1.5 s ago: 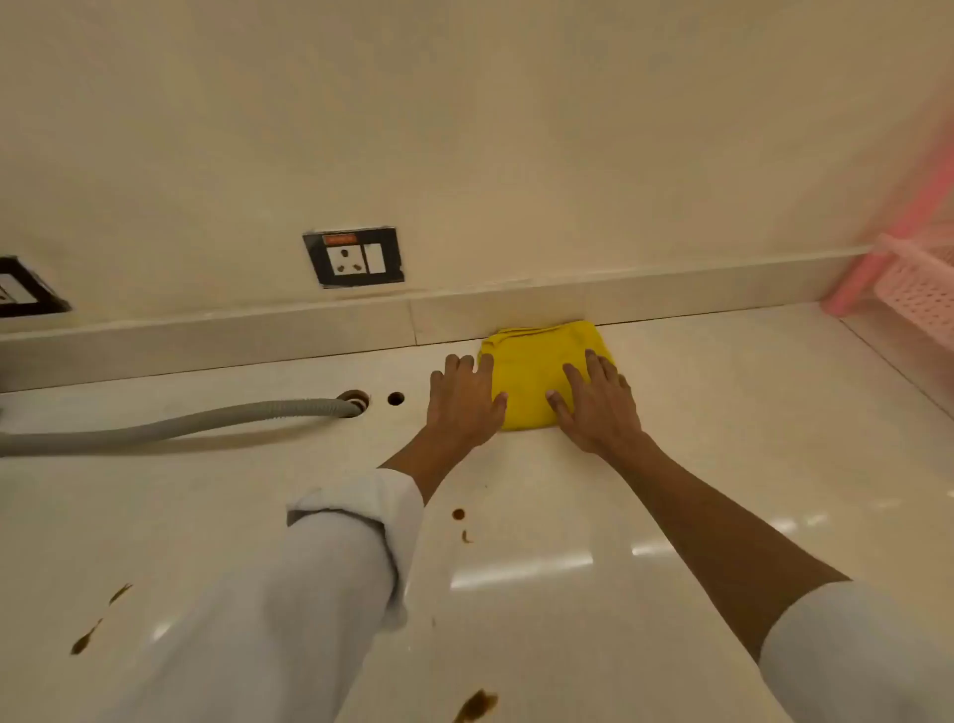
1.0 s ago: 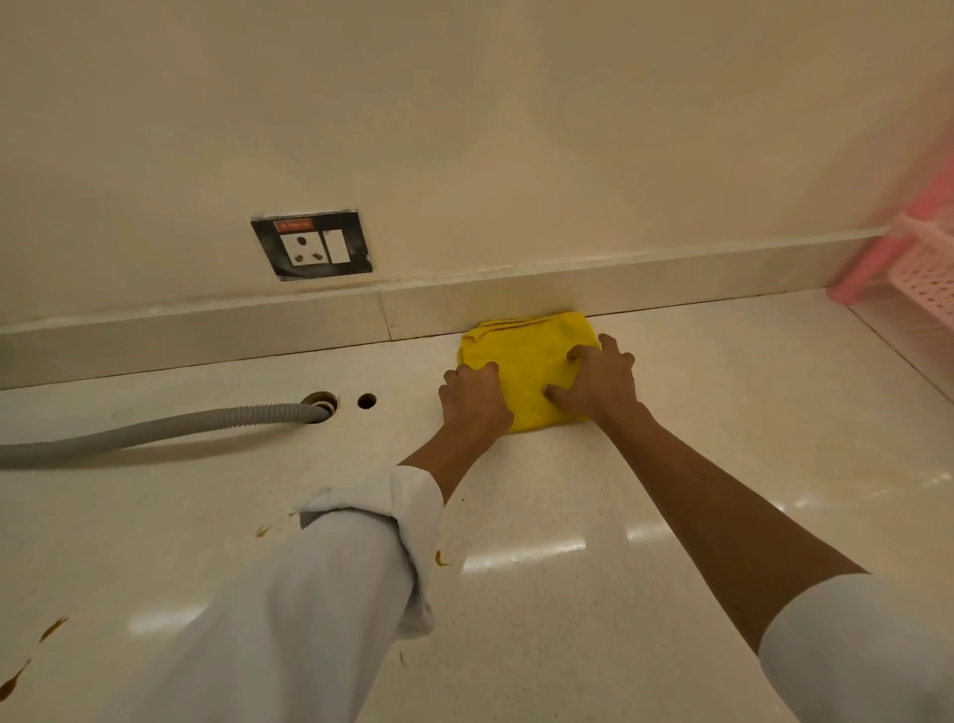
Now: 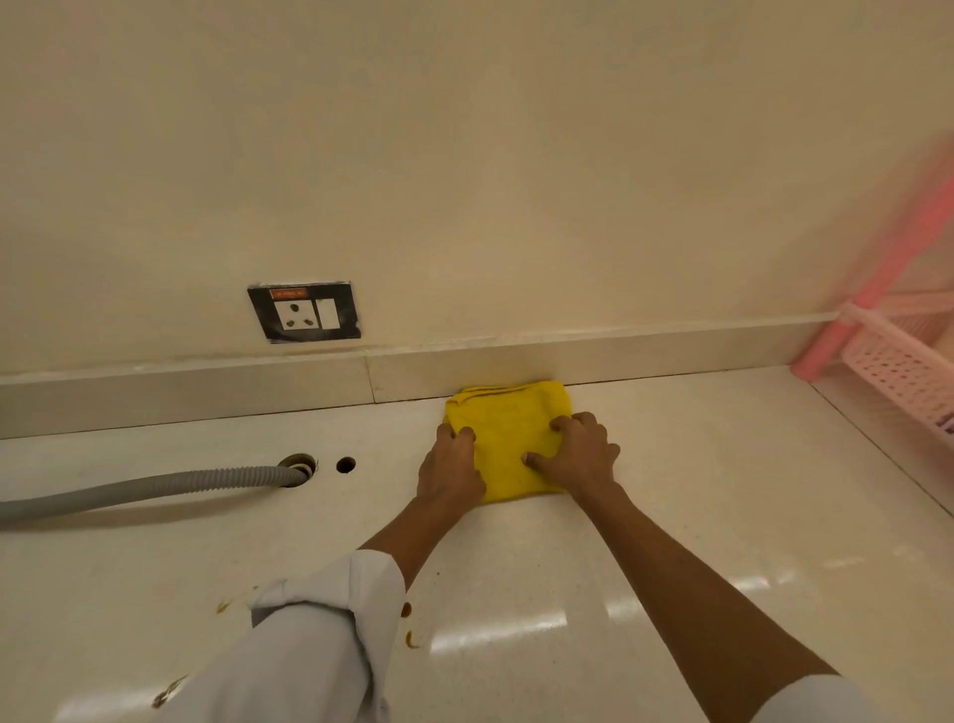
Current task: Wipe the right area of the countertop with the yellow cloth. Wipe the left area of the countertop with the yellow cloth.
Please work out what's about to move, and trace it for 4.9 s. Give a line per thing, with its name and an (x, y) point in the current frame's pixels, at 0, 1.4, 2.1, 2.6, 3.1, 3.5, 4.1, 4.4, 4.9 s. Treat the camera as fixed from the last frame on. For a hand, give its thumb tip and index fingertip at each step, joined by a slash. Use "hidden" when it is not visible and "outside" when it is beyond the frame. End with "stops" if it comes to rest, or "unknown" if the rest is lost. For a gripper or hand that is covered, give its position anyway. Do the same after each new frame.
yellow folded cloth: (510, 440) (280, 546) outside outside outside (80, 673) outside outside outside
left hand: (481, 474)/(470, 440) (213, 577)/(210, 519) outside outside outside outside outside outside outside
right hand: (519, 457)/(553, 426) (328, 543)/(346, 494) (56, 718)/(111, 645) outside outside/(10, 681) outside/(81, 610) outside outside outside

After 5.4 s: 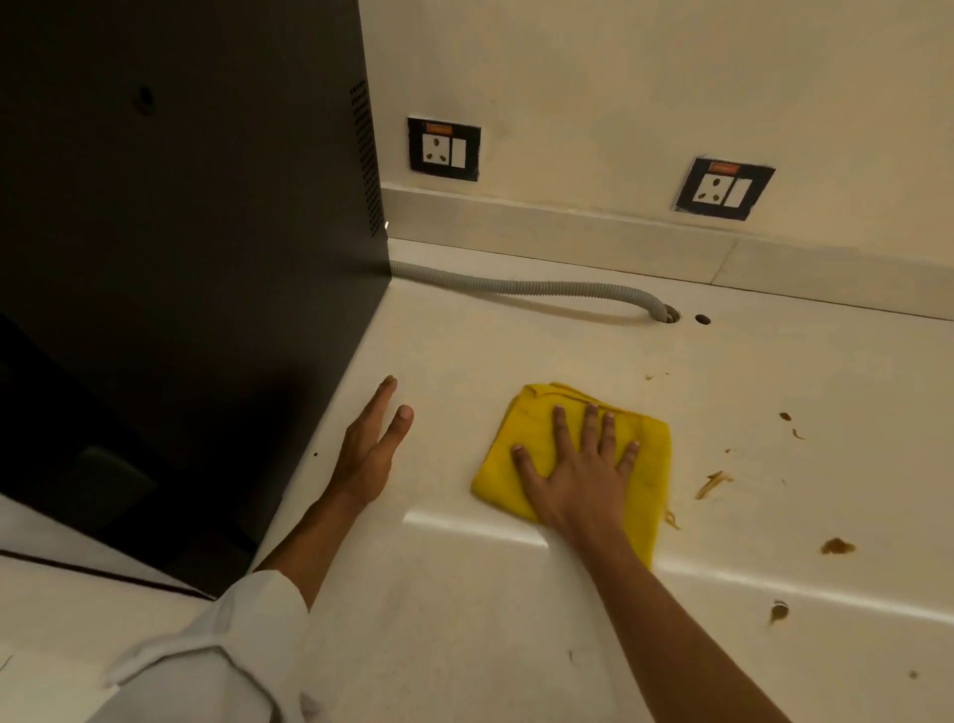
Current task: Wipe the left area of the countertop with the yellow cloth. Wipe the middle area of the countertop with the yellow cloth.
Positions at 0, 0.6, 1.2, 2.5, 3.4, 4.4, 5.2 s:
yellow folded cloth: (578, 468) (462, 464) (599, 635) (663, 421) (837, 657) (842, 445) (741, 545)
left hand: (404, 407)/(397, 378) (398, 395)/(398, 377) (596, 530)/(567, 452) (615, 441)/(567, 396) (693, 497)/(617, 420) (704, 454)/(636, 394) (716, 483)/(654, 432)
right hand: (521, 444)/(565, 403) (398, 463)/(443, 404) (518, 618)/(578, 535) (608, 410)/(638, 369) (749, 618)/(802, 556) (778, 424)/(814, 392) (670, 546)/(695, 472)

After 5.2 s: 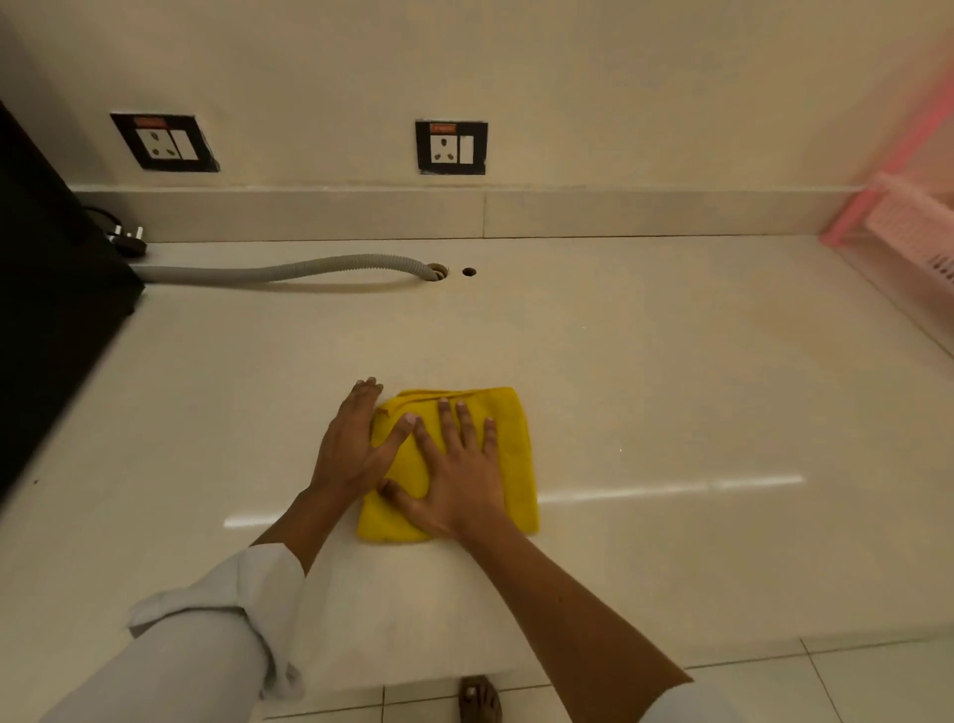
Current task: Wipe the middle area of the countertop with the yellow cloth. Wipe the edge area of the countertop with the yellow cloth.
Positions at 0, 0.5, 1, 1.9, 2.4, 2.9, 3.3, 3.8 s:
yellow folded cloth: (450, 464) (544, 543) (669, 493) (631, 410) (607, 333) (629, 267) (615, 265) (615, 262)
left hand: (408, 417)/(380, 383) (512, 486)/(498, 449) (619, 435)/(607, 407) (603, 395)/(576, 381) (572, 305)/(559, 287) (595, 257)/(595, 247) (592, 271)/(576, 249) (593, 281)/(582, 256)
right hand: (385, 480)/(417, 410) (474, 553)/(510, 476) (603, 497)/(626, 431) (655, 388)/(660, 362) (626, 320)/(629, 297) (656, 255)/(659, 233) (641, 256)/(647, 237) (637, 263)/(656, 242)

